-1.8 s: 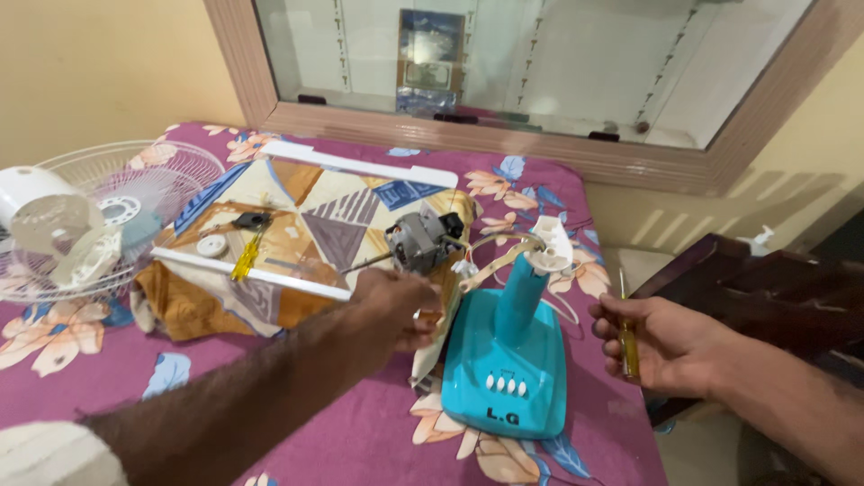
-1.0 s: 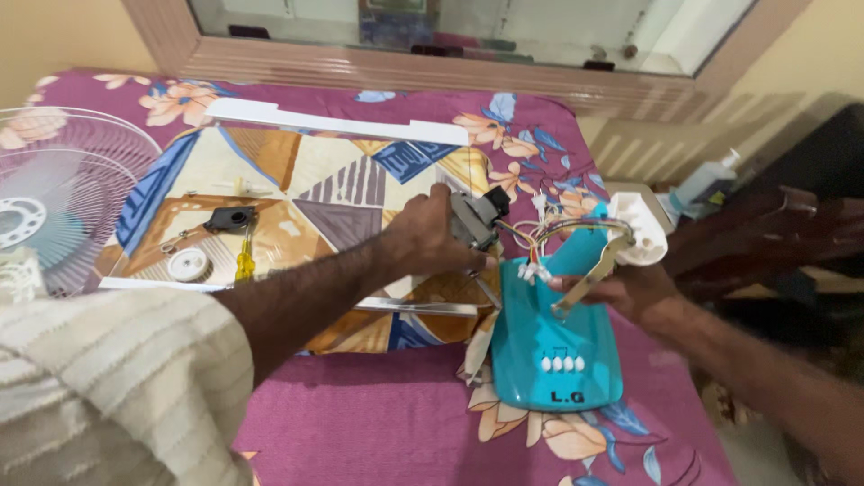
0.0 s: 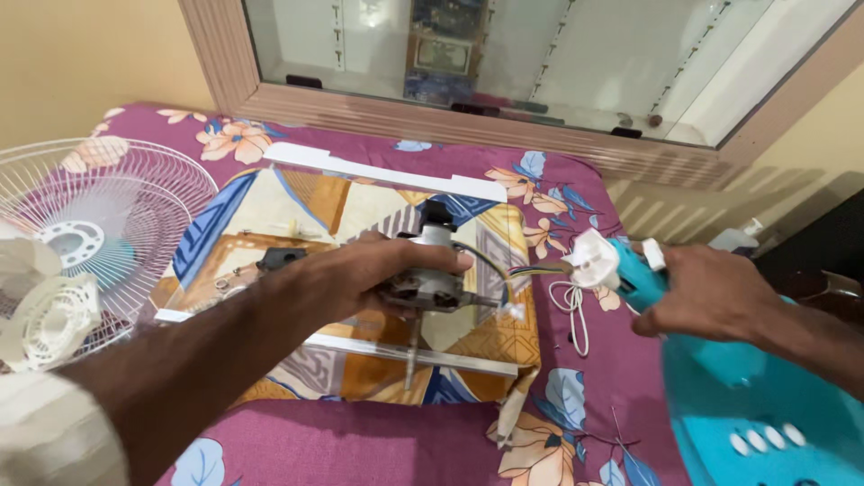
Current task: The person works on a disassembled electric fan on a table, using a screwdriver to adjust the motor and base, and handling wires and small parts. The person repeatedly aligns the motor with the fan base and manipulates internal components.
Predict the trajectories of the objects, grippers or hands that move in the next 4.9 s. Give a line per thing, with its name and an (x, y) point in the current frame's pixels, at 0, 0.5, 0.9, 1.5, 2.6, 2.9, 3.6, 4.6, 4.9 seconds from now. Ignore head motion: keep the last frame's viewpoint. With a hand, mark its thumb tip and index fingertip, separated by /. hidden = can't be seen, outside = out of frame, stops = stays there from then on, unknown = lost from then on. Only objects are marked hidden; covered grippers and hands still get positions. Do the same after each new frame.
grey metal fan motor: (427, 274) (415, 284) (397, 203) (434, 212) (444, 216) (432, 202) (400, 287) (384, 265) (380, 265)
teal fan base with white neck joint: (736, 371) (630, 337) (713, 311) (709, 328) (706, 331) (713, 331) (657, 347) (622, 333) (622, 330)
left hand: (461, 267)/(443, 279) (443, 313)/(412, 288) (442, 199)/(421, 206) (483, 157)/(468, 208) (492, 180)/(481, 211) (472, 156)/(461, 193) (430, 256)/(407, 276) (400, 234)/(357, 259) (392, 238)/(346, 268)
right hand: (645, 331)/(663, 294) (583, 276)/(572, 217) (617, 278)/(598, 201) (595, 286)/(605, 248) (604, 308)/(610, 264) (607, 313)/(601, 265) (576, 323)/(567, 266) (545, 312)/(537, 242) (560, 301)/(546, 238)

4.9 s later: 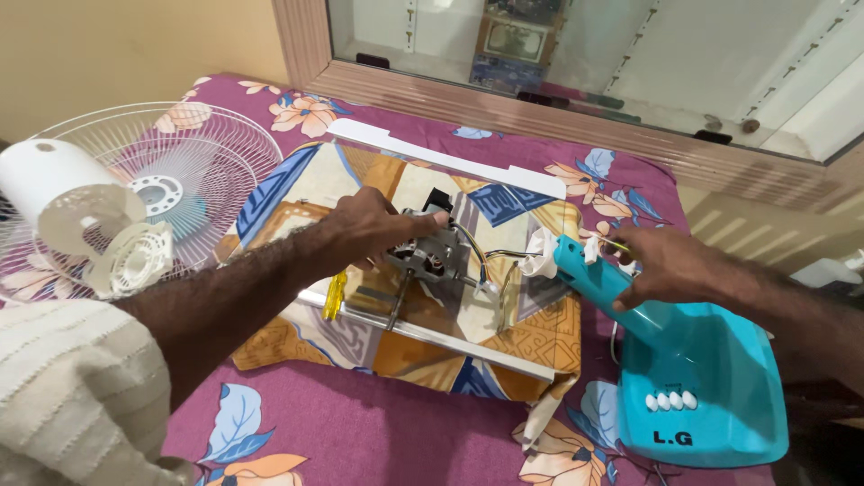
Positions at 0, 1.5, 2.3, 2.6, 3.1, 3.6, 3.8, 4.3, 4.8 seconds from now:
grey metal fan motor: (427, 248) (430, 249) (430, 249) (430, 249) (430, 249) (430, 249) (430, 249) (444, 247) (426, 237)
small yellow-handled screwdriver: (616, 246) (346, 233) (361, 244) (369, 245) (379, 198) (475, 208) (529, 219) (627, 249) (513, 293)
small metal spring: hidden hidden hidden hidden (336, 197) (419, 204) (463, 220) hidden hidden
left hand: (441, 223)/(393, 247) (286, 250)/(296, 242) (299, 253)/(302, 252) (296, 248)/(295, 249) (327, 196)/(338, 200) (410, 202)/(419, 204) (463, 227)/(456, 204) (456, 255)/(454, 244) (438, 254)/(386, 207)
right hand: (612, 311)/(605, 241) (316, 249)/(322, 250) (341, 262)/(344, 259) (347, 260)/(349, 259) (338, 214)/(340, 191) (427, 217)/(426, 198) (481, 233)/(476, 224) (578, 268)/(573, 267) (493, 324)/(483, 320)

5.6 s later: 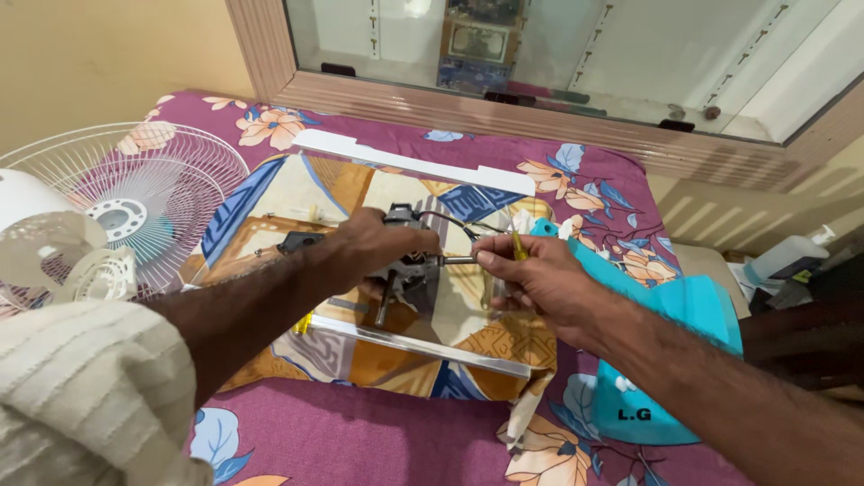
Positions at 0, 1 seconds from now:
small yellow-handled screwdriver: (518, 247) (537, 247)
left hand: (432, 250)/(420, 250) (416, 263)/(434, 256)

